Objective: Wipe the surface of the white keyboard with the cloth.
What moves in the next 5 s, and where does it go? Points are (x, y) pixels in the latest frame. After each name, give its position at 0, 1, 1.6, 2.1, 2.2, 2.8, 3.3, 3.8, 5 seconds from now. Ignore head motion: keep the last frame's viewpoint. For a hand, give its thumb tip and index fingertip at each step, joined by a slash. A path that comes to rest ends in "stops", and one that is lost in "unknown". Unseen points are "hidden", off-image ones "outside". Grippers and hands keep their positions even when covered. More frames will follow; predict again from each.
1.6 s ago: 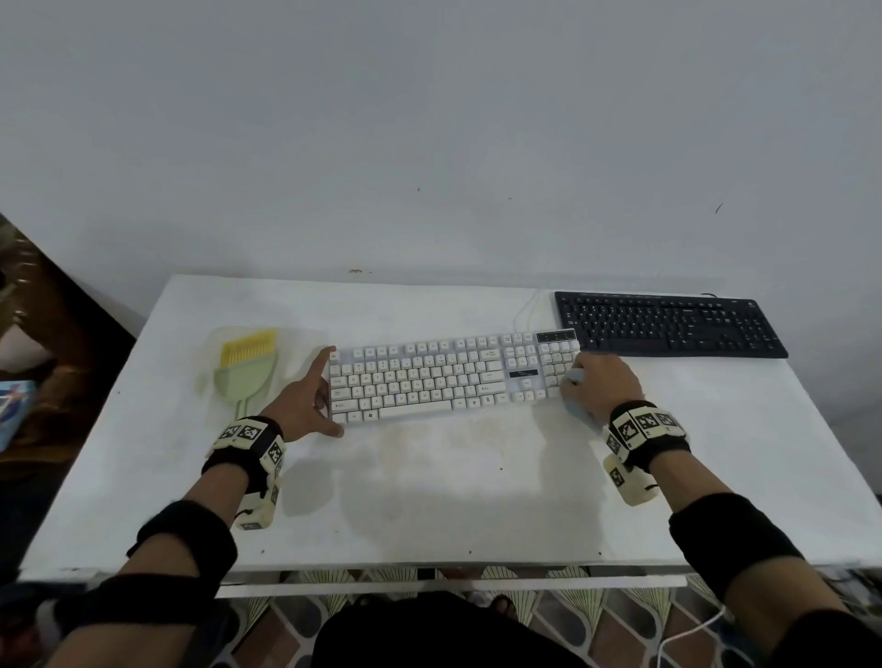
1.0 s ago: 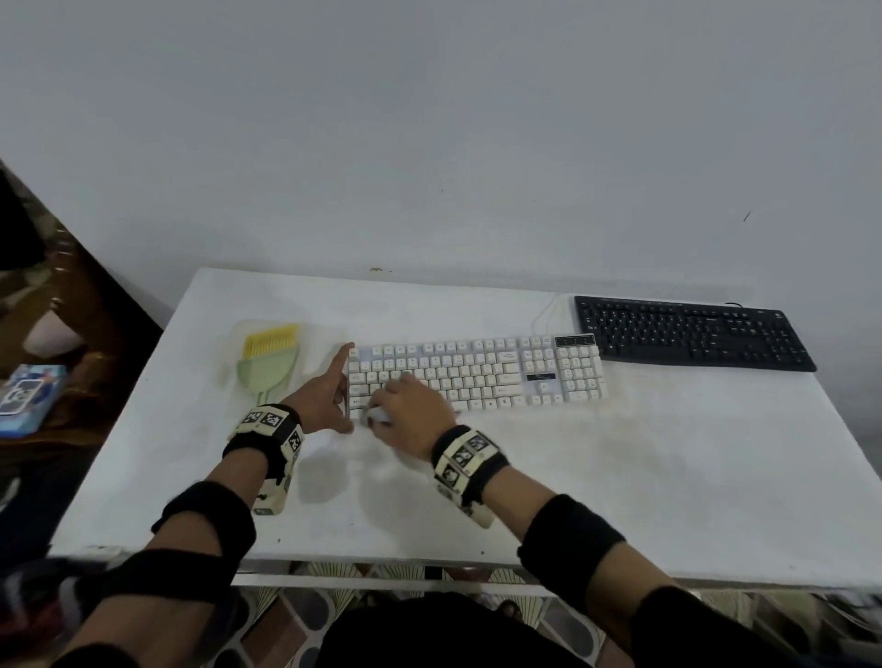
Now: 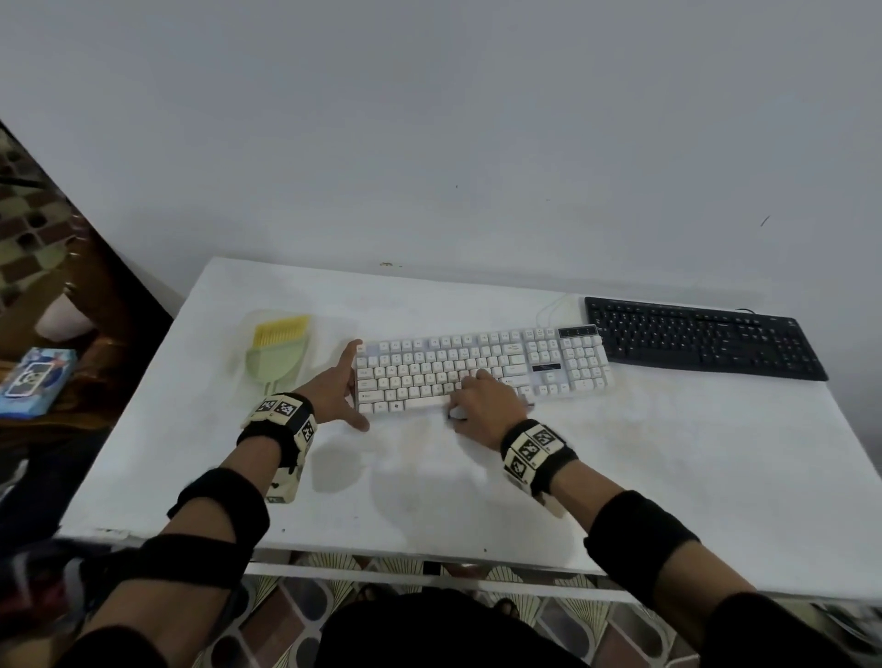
grey cloth: (458, 412) (512, 411) (583, 405) (583, 408) (594, 411) (592, 419) (475, 382) (363, 359) (396, 405)
right hand: (448, 414)/(458, 413) (508, 416)/(510, 413) (573, 406)/(577, 410) (576, 397)/(582, 403) (598, 392)/(606, 400) (625, 398)/(636, 413) (456, 366)/(460, 374) (366, 362)/(367, 352) (388, 405)/(388, 394)

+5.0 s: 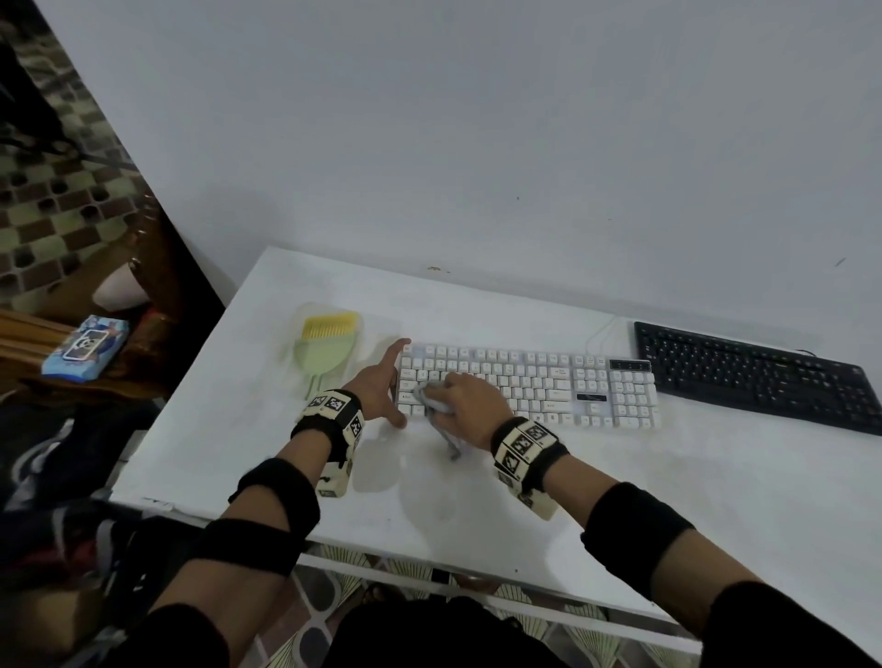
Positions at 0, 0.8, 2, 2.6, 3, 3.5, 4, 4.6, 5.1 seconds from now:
grey cloth: (437, 412) (445, 379) (451, 384) (460, 383) (467, 419) (473, 421) (478, 441) (488, 437) (485, 416)
right hand: (429, 411)/(429, 400) (443, 363)/(438, 350) (452, 368)/(443, 357) (461, 355)/(455, 353) (457, 388)/(451, 360) (466, 401)/(462, 373) (466, 418)/(464, 393) (479, 409)/(480, 387) (481, 391)/(486, 379)

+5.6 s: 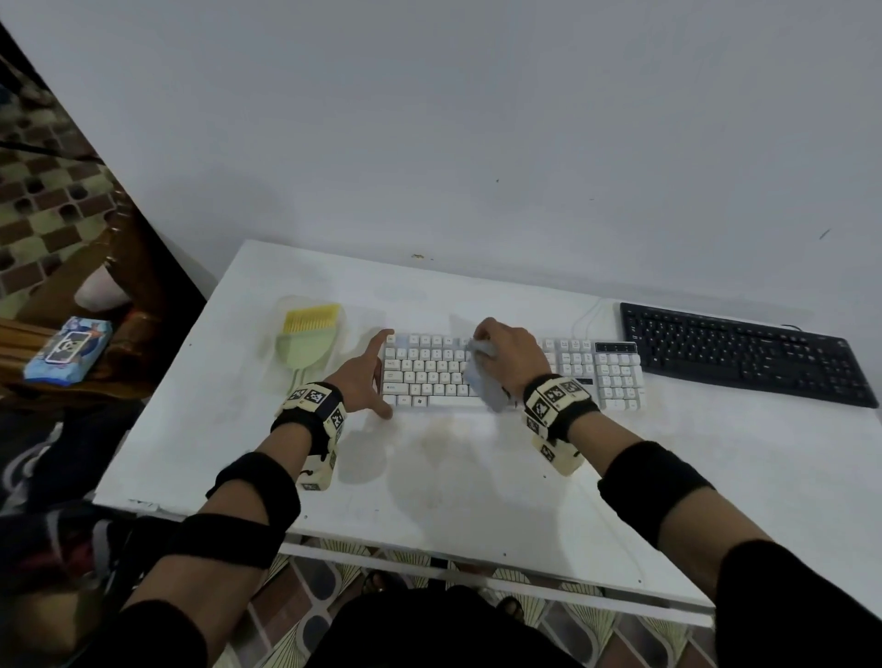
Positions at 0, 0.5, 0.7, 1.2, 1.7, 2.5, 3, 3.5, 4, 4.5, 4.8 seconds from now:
grey cloth: (484, 376) (494, 369) (494, 402) (502, 380) (513, 366) (518, 375) (523, 410) (532, 427) (535, 416) (533, 385) (547, 410)
right hand: (478, 351)/(481, 343) (492, 347)/(492, 333) (487, 380)/(487, 367) (497, 357)/(497, 343) (509, 335)/(515, 330) (519, 357)/(513, 354) (513, 395)/(515, 397) (520, 421)/(511, 410) (527, 411)/(519, 389) (531, 387)/(525, 366) (530, 387)/(537, 393)

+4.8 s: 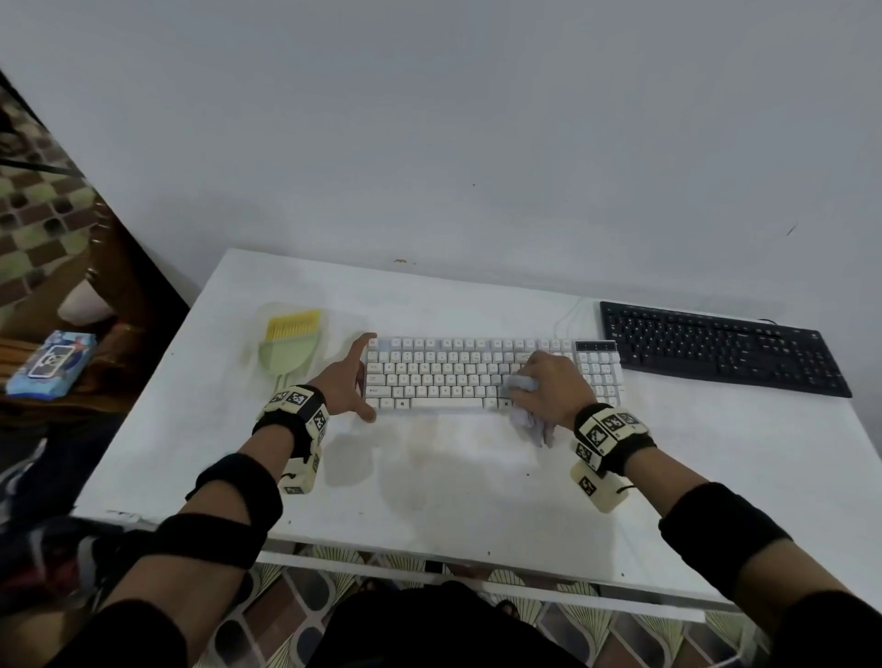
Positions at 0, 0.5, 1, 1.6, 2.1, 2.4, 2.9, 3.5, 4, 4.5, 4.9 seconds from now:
grey cloth: (528, 408) (531, 418) (528, 421) (533, 421) (532, 381) (551, 454) (542, 408) (542, 383) (567, 413) (556, 446) (553, 432)
right hand: (511, 386)/(518, 391) (514, 394)/(523, 404) (518, 407)/(512, 391) (521, 403)/(530, 412) (530, 375)/(527, 360) (522, 428)/(533, 432) (534, 393)/(534, 386) (540, 373)/(542, 365) (548, 395)/(560, 398) (546, 428)/(548, 417) (550, 428)/(552, 424)

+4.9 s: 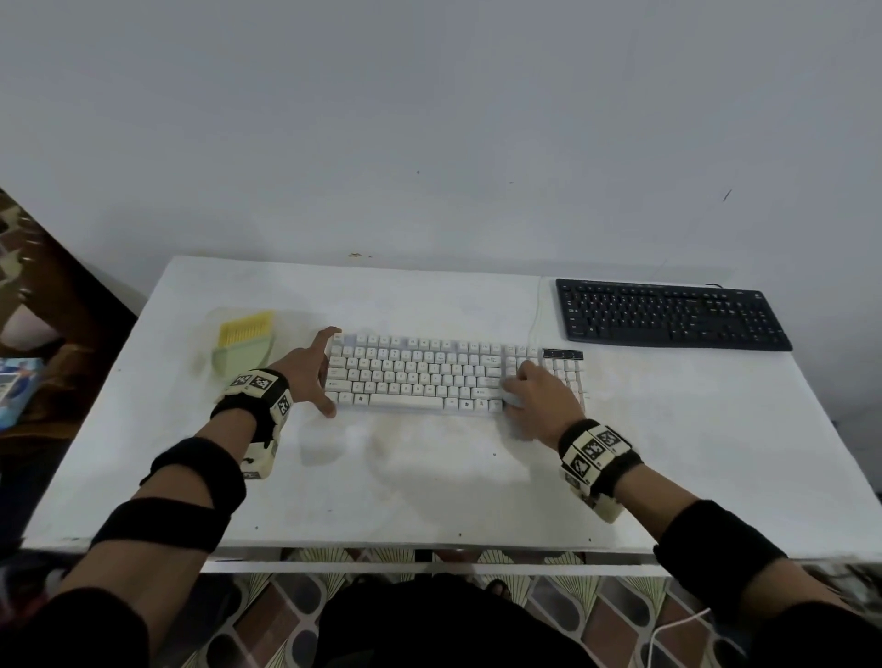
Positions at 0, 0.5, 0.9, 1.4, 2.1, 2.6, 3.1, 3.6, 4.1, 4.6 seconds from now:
grey cloth: (515, 410) (522, 400) (528, 380) (536, 372) (536, 368) (541, 416) (521, 437) (554, 403) (550, 412) (547, 393)
right hand: (511, 407)/(514, 403) (519, 406)/(532, 409) (524, 368)/(526, 366) (535, 354)/(528, 345) (534, 352)/(540, 358) (540, 390)/(547, 404) (518, 432)/(519, 421) (550, 394)/(552, 395) (543, 388)/(545, 393) (543, 381)/(539, 370)

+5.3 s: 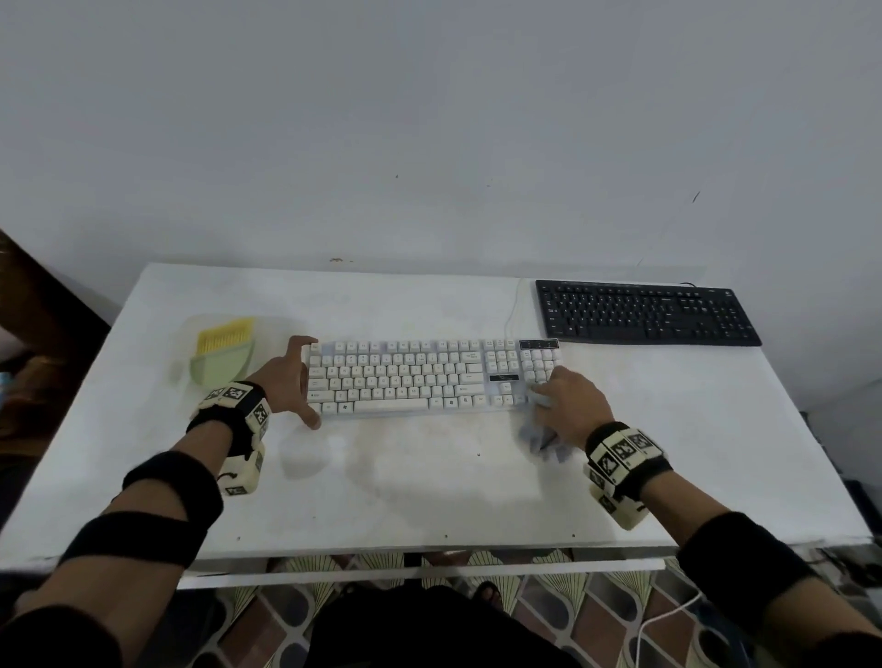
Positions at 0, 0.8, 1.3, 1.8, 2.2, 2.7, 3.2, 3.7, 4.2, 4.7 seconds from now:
white keyboard: (436, 377) (433, 377) (434, 376) (433, 378) (434, 377) (434, 377) (433, 377) (435, 376) (436, 381) (433, 406)
grey cloth: (542, 427) (552, 406) (571, 424) (554, 412) (561, 387) (563, 383) (568, 375) (577, 404) (567, 407) (558, 435)
left hand: (319, 430)/(311, 344) (319, 431)/(310, 346) (319, 430)/(311, 347) (319, 431)/(311, 344) (319, 431)/(311, 344) (319, 431)/(312, 344) (319, 430)/(311, 344) (320, 430)/(311, 344) (317, 433)/(314, 344) (308, 461)/(311, 373)
right hand: (540, 402)/(542, 406) (547, 372)/(561, 394) (555, 389)/(576, 410) (550, 392)/(546, 391) (557, 368)/(552, 367) (560, 358)/(559, 361) (579, 350)/(572, 361) (581, 369)/(580, 390) (576, 373)/(580, 399) (573, 396)/(580, 414)

